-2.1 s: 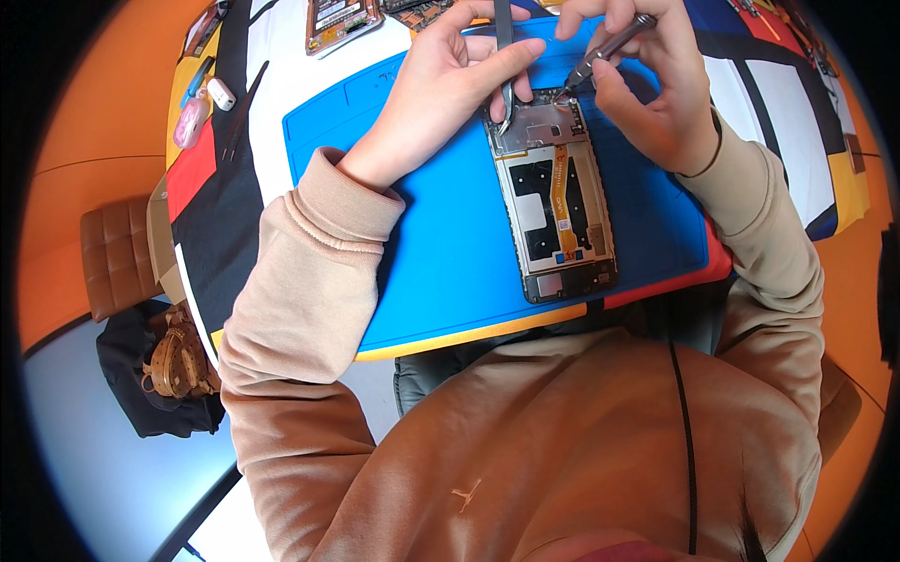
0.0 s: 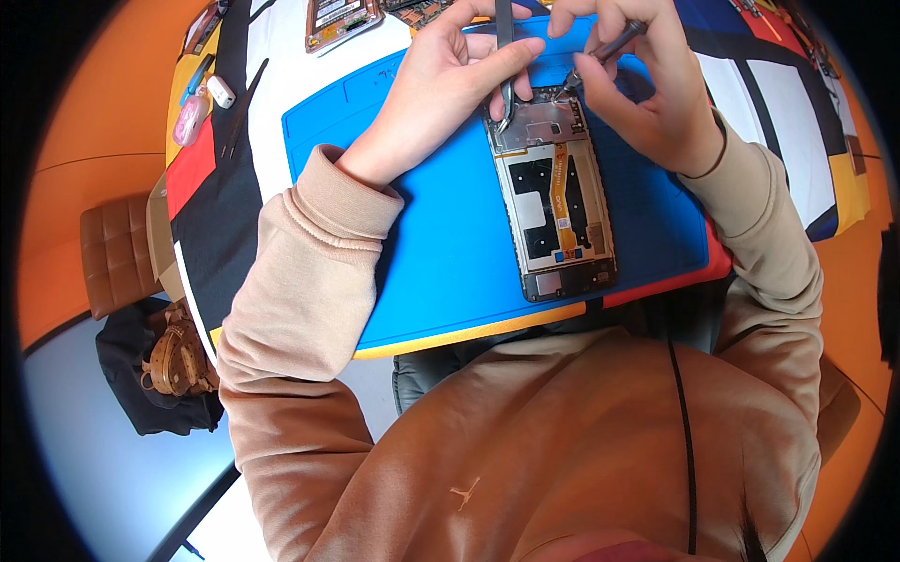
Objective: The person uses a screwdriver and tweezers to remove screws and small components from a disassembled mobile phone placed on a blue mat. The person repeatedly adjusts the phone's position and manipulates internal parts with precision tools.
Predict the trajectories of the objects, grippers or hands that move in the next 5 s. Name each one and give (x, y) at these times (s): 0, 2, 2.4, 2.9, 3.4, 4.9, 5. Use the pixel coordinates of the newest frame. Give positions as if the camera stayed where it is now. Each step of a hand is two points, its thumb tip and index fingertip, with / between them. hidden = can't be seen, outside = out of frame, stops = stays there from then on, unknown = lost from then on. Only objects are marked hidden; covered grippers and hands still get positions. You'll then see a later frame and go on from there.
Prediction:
disassembled mobile phone: (551, 194) (551, 194) (551, 194) (551, 194) (551, 194) (440, 135) (421, 173)
gray precision screwdriver: (600, 55) (602, 53) (604, 52) (612, 45) (605, 55) (609, 78) (604, 78)
black curved tweezers: (506, 58) hidden hidden (505, 57) (461, 85) (451, 70) (451, 70)
right hand: (571, 74)/(595, 41) (573, 71)/(598, 36) (578, 71)/(602, 37) (594, 56)/(615, 22) (579, 54)/(568, 44) outside outside

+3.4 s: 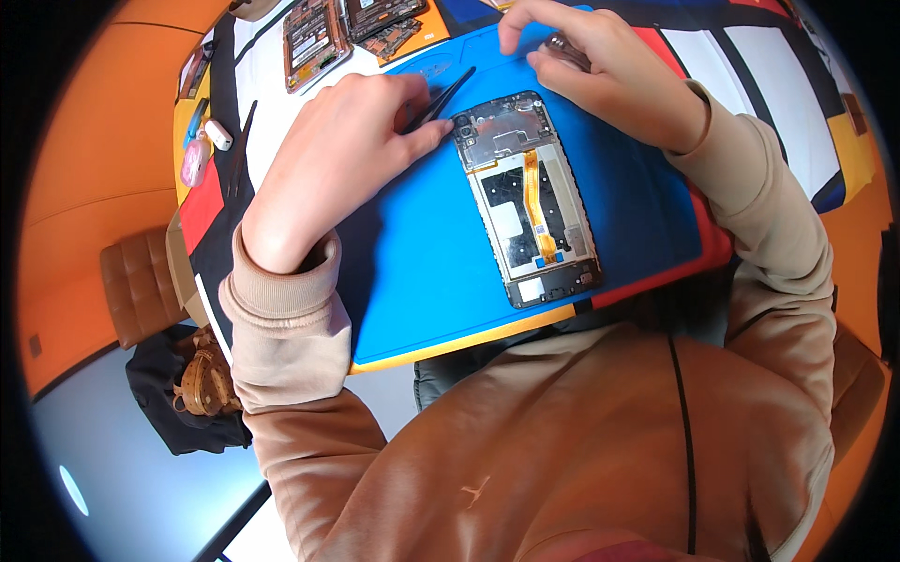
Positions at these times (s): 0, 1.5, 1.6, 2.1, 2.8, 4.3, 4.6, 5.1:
disassembled mobile phone: (529, 198) (416, 159) (403, 196) (411, 159) (436, 114) (490, 187) (509, 183) (525, 189)
gray precision screwdriver: (565, 52) (575, 74) (571, 75) (559, 69) (572, 53) (585, 60) (586, 58) (619, 3)
left hand: (440, 125)/(414, 113) (428, 209)/(398, 163) (375, 190)/(355, 157) (402, 128)/(394, 122) (443, 91)/(429, 93) (482, 273)/(499, 179) (542, 212)/(535, 146) (479, 110)/(477, 90)
right hand: (538, 57)/(526, 48) outside outside outside outside (563, 116)/(557, 89) (567, 93)/(563, 77) (601, 14)/(608, 11)

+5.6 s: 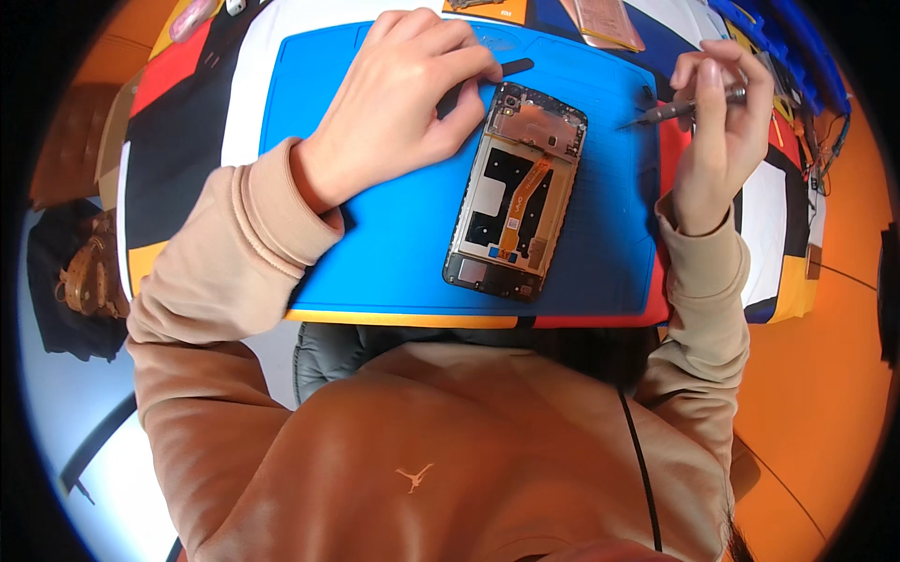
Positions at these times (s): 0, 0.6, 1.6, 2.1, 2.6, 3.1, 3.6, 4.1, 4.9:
disassembled mobile phone: (516, 191) (532, 198) stops
gray precision screwdriver: (683, 108) (646, 72) (597, 65) (582, 50) (577, 53) (587, 56) (593, 54) (588, 55) (616, 62)
left hand: (467, 86)/(486, 81) (481, 142)/(489, 141) (472, 117)/(500, 107) (478, 134)/(490, 117) stops
right hand: (703, 73)/(699, 46) (661, 44)/(678, 13) (575, 50)/(605, 38) (555, 38)/(593, 21) (554, 45)/(587, 32) (564, 40)/(597, 31) (576, 41)/(606, 27) (569, 43)/(595, 30) (603, 32)/(641, 35)

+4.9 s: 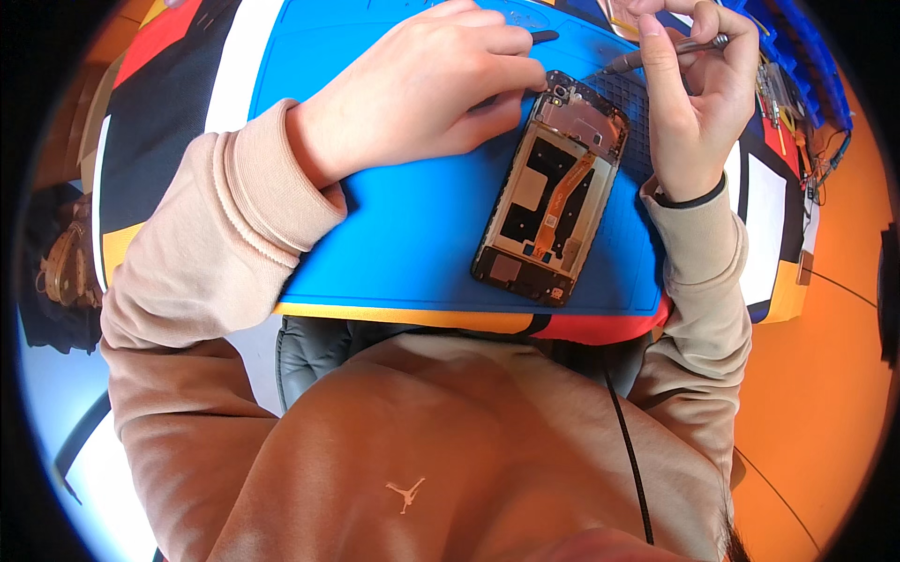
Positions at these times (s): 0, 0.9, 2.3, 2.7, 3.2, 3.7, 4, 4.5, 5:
gray precision screwdriver: (654, 56) (649, 58) (649, 59) (650, 59) (664, 58) (633, 66) stops
right hand: (643, 25)/(684, 34) (632, 23)/(678, 32) (633, 36)/(675, 47) (633, 42)/(675, 44) (650, 33)/(698, 40) (603, 51)/(644, 50) (597, 51)/(637, 49) (599, 59)/(640, 52) (597, 55)/(647, 55)

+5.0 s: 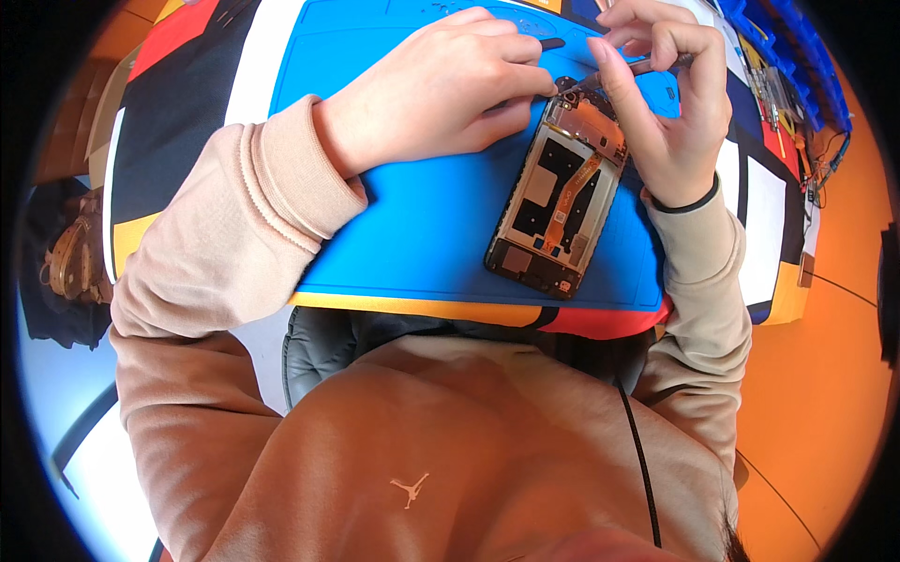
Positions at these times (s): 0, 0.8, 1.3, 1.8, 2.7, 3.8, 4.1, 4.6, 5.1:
gray precision screwdriver: (629, 70) (632, 69) (631, 76) (634, 73) (633, 94) stops
right hand: (602, 61)/(648, 59) (611, 60)/(652, 55) (604, 67)/(653, 58) (617, 63)/(669, 55) (613, 79)/(661, 75) (611, 87)/(650, 75) (605, 78)/(654, 72) (601, 85)/(654, 74) (618, 78)/(655, 68)

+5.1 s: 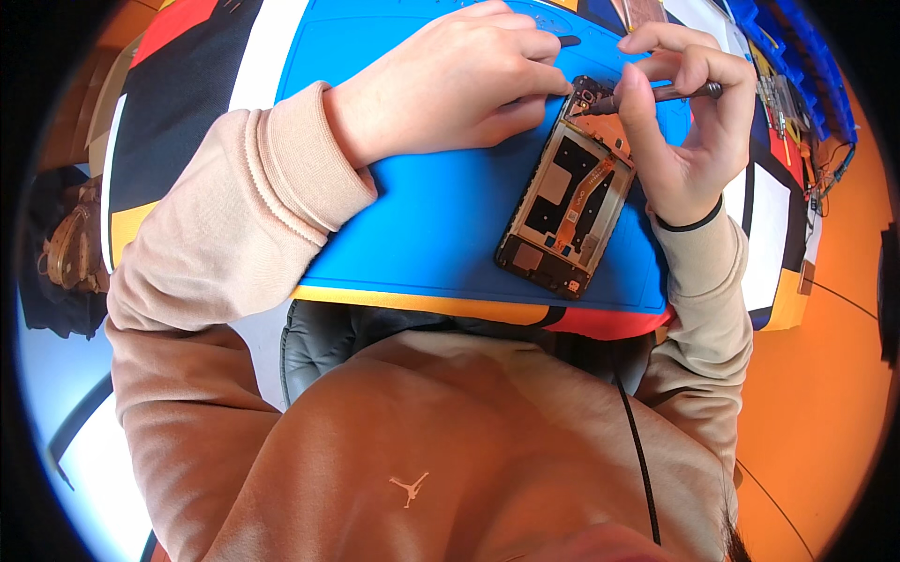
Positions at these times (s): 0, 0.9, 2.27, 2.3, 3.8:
gray precision screwdriver: (650, 97) (684, 105) (686, 95) (679, 93) (652, 108)
left hand: (524, 114)/(543, 100) (526, 114)/(538, 99) (525, 126)/(528, 111) (525, 129)/(527, 114) (527, 130)/(561, 116)
right hand: (634, 80)/(673, 72) (707, 76)/(731, 76) (703, 61)/(695, 28) (710, 59)/(701, 26) (631, 91)/(680, 83)

